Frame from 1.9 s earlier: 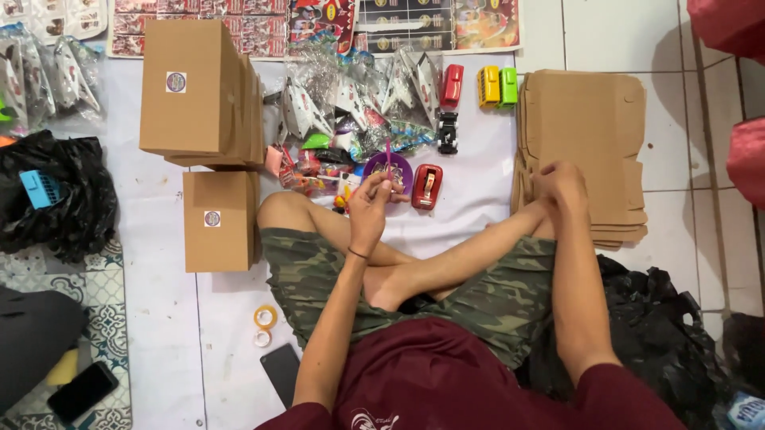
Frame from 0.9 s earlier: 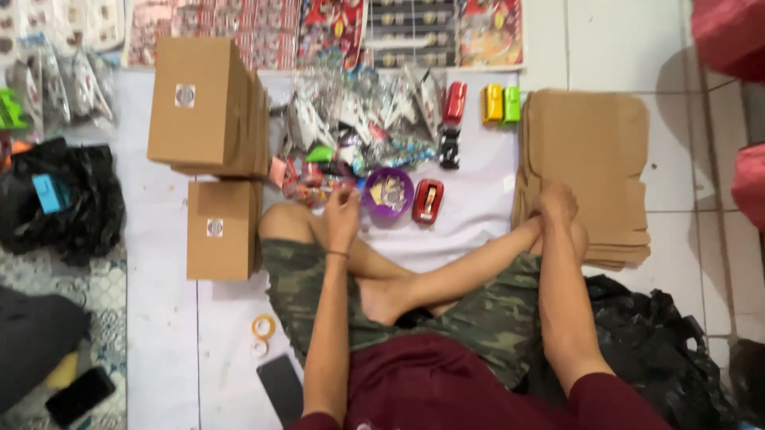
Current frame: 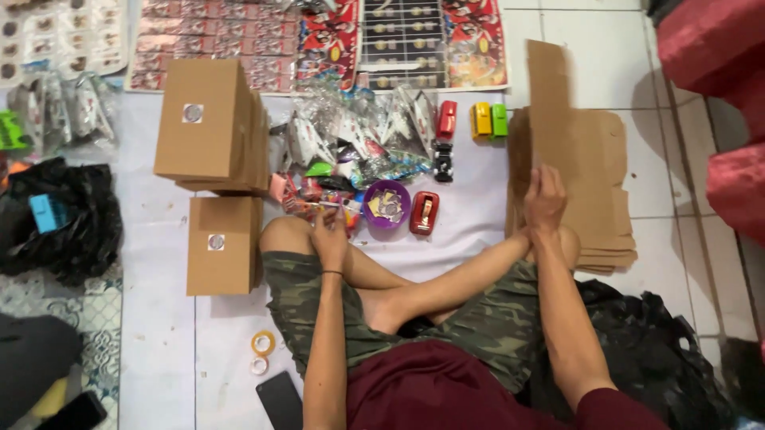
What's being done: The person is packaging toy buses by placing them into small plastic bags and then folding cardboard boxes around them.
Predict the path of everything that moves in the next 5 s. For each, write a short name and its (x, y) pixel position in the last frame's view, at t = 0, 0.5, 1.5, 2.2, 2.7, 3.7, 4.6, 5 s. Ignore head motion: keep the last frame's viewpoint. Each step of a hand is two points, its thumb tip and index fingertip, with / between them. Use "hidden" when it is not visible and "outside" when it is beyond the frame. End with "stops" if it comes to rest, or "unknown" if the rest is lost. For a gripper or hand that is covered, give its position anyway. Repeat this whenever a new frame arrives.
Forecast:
flat brown cardboard box blank with round sticker: (550, 125) (503, 120) (448, 256) (422, 289) (411, 241) (414, 229) (427, 234) (436, 252)
thin pink pen-like tool: (332, 205) (315, 216) stops
left hand: (341, 213)/(335, 210) (431, 229)/(429, 221) (389, 262)/(391, 267) (360, 279)/(374, 278) (360, 288)/(337, 257) (328, 286)/(337, 266) (365, 318)/(337, 281) (364, 314)/(355, 288)
right hand: (536, 168)/(537, 168) (565, 193)/(560, 192) (509, 257)/(495, 263) (474, 283)/(478, 277) (470, 291)/(477, 277) (508, 277)/(495, 255) (489, 303)/(503, 273) (488, 302)/(498, 281)

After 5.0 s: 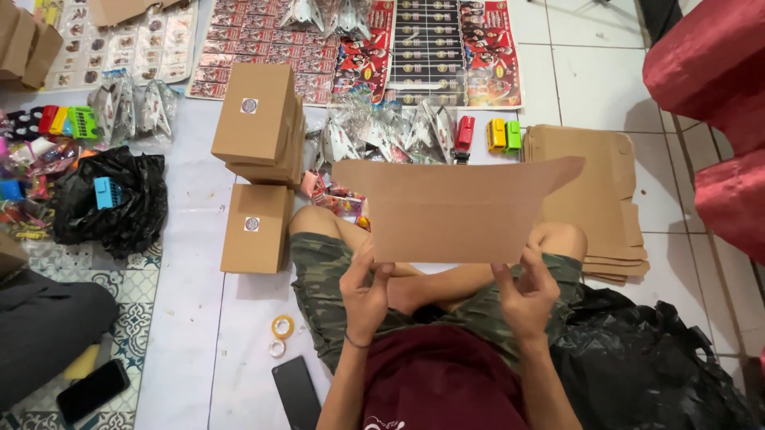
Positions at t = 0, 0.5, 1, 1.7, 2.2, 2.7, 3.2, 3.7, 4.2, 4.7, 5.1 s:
flat brown cardboard box blank with round sticker: (454, 210) (430, 234) (437, 242) (453, 217) (459, 238) (466, 240) (452, 240) (480, 268) (453, 258) (451, 274) (447, 275)
left hand: (389, 261)/(383, 236) (385, 254)/(381, 262) (383, 256)/(388, 265) (378, 262)/(390, 277) (401, 250)/(368, 239) (410, 266)/(411, 278) (405, 254)/(406, 272) (429, 282)/(429, 284) (399, 238)/(371, 209) (400, 233)/(397, 238) (439, 266)/(391, 204)
right hand: (499, 261)/(509, 240) (484, 255)/(487, 260) (491, 255)/(486, 279) (510, 232)/(498, 236) (518, 265)/(490, 285) (521, 257)/(504, 261) (518, 230)/(559, 222) (569, 244)/(558, 228) (528, 254)/(529, 249) (524, 250)/(516, 257) (496, 244)/(498, 230)

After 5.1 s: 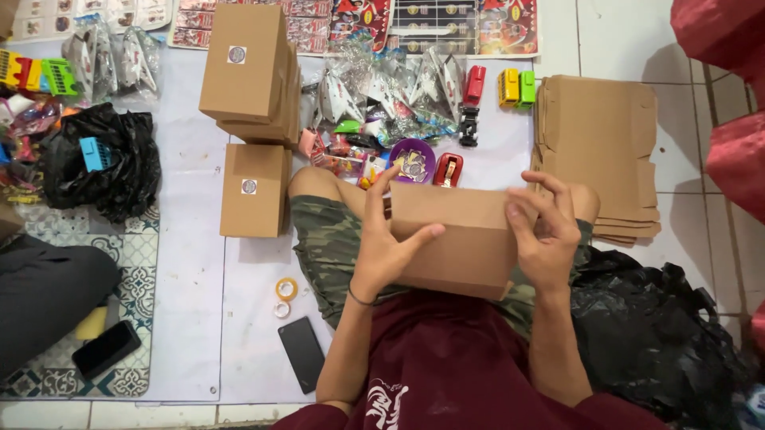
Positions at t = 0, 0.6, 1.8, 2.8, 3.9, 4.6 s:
flat brown cardboard box blank with round sticker: (454, 239) (450, 243) (400, 200) (475, 212) (457, 223) (435, 216)
left hand: (446, 229)/(395, 162) (446, 232)/(392, 191) (296, 194)/(303, 199) (409, 206)/(381, 176) (428, 258)/(409, 211) (426, 235)/(427, 207)
right hand: (508, 205)/(512, 190) (468, 245)/(484, 205) (512, 231)/(514, 234) (536, 212)/(525, 209) (497, 230)/(497, 199) (484, 239)/(494, 201)

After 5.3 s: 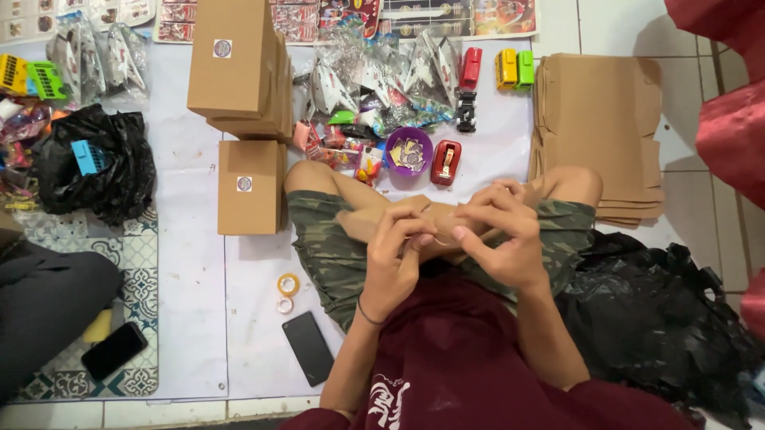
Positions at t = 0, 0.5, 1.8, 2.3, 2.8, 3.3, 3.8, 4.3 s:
flat brown cardboard box blank with round sticker: (436, 227) (440, 194) (403, 198) (405, 199) (405, 199) (400, 205) (407, 194) (410, 203)
left hand: (430, 230)/(436, 232) (420, 212)/(408, 199) (427, 218)/(419, 198) (435, 220)/(423, 199) (436, 219)/(421, 208) (439, 222)/(429, 214) (429, 217)/(438, 209) (442, 229)/(438, 211)
right hand: (449, 225)/(455, 215) (433, 232)/(463, 201) (442, 214)/(447, 213) (441, 217)/(449, 209) (441, 220)/(444, 205) (441, 230)/(443, 215) (443, 228)/(451, 214) (450, 228)/(460, 220)

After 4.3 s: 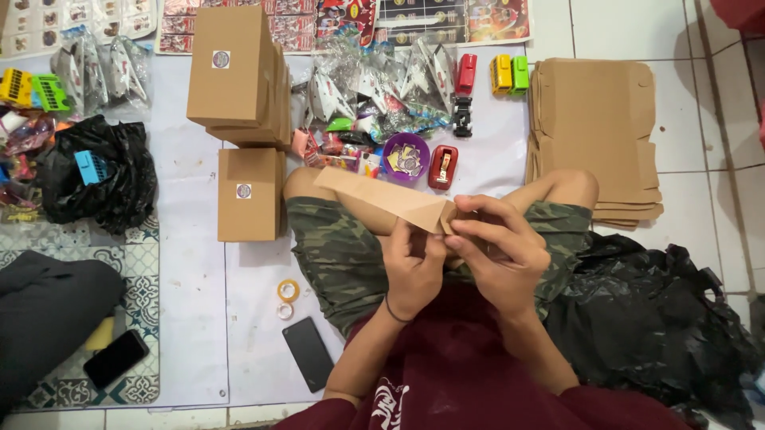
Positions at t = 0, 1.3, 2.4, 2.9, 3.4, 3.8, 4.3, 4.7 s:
flat brown cardboard box blank with round sticker: (404, 205) (409, 192) (406, 204) (410, 184) (441, 120) (444, 159) (474, 177) (453, 207)
left hand: (437, 231)/(433, 213) (424, 235)/(431, 222) (435, 229)/(426, 200) (465, 242)/(457, 217) (450, 194)/(416, 181) (430, 196)/(431, 180) (372, 216)/(390, 212) (362, 187)/(364, 180)
right hand: (443, 231)/(453, 222) (431, 252)/(437, 244) (444, 237)/(455, 217) (450, 216)/(480, 185) (442, 187)/(451, 179) (437, 192)/(440, 191) (565, 152)/(574, 110) (537, 171)/(523, 187)

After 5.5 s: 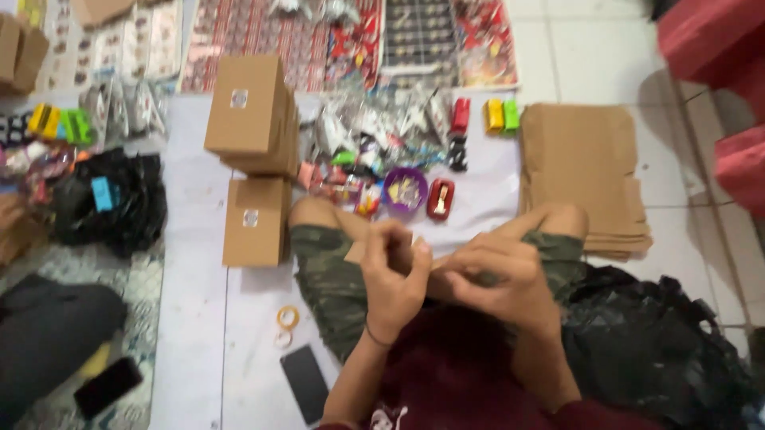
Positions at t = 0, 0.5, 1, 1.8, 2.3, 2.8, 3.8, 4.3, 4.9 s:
flat brown cardboard box blank with round sticker: (433, 265) (441, 275) (454, 285) (432, 242) (447, 250) (444, 255) (435, 250) (417, 255) (443, 267)
left hand: (427, 243)/(409, 236) (434, 256)/(440, 248) (450, 287)/(460, 273) (457, 278)/(464, 274) (454, 273)/(461, 266) (442, 278)/(446, 269) (434, 269)/(440, 267) (444, 293)/(438, 271) (446, 279)/(463, 262)
right hand: (441, 275)/(448, 273) (463, 263)/(462, 256) (483, 289)/(480, 274) (460, 273)/(467, 277) (458, 272)/(469, 274) (444, 278)/(452, 280) (445, 270)/(446, 277) (460, 275)/(455, 266) (446, 281)/(446, 283)

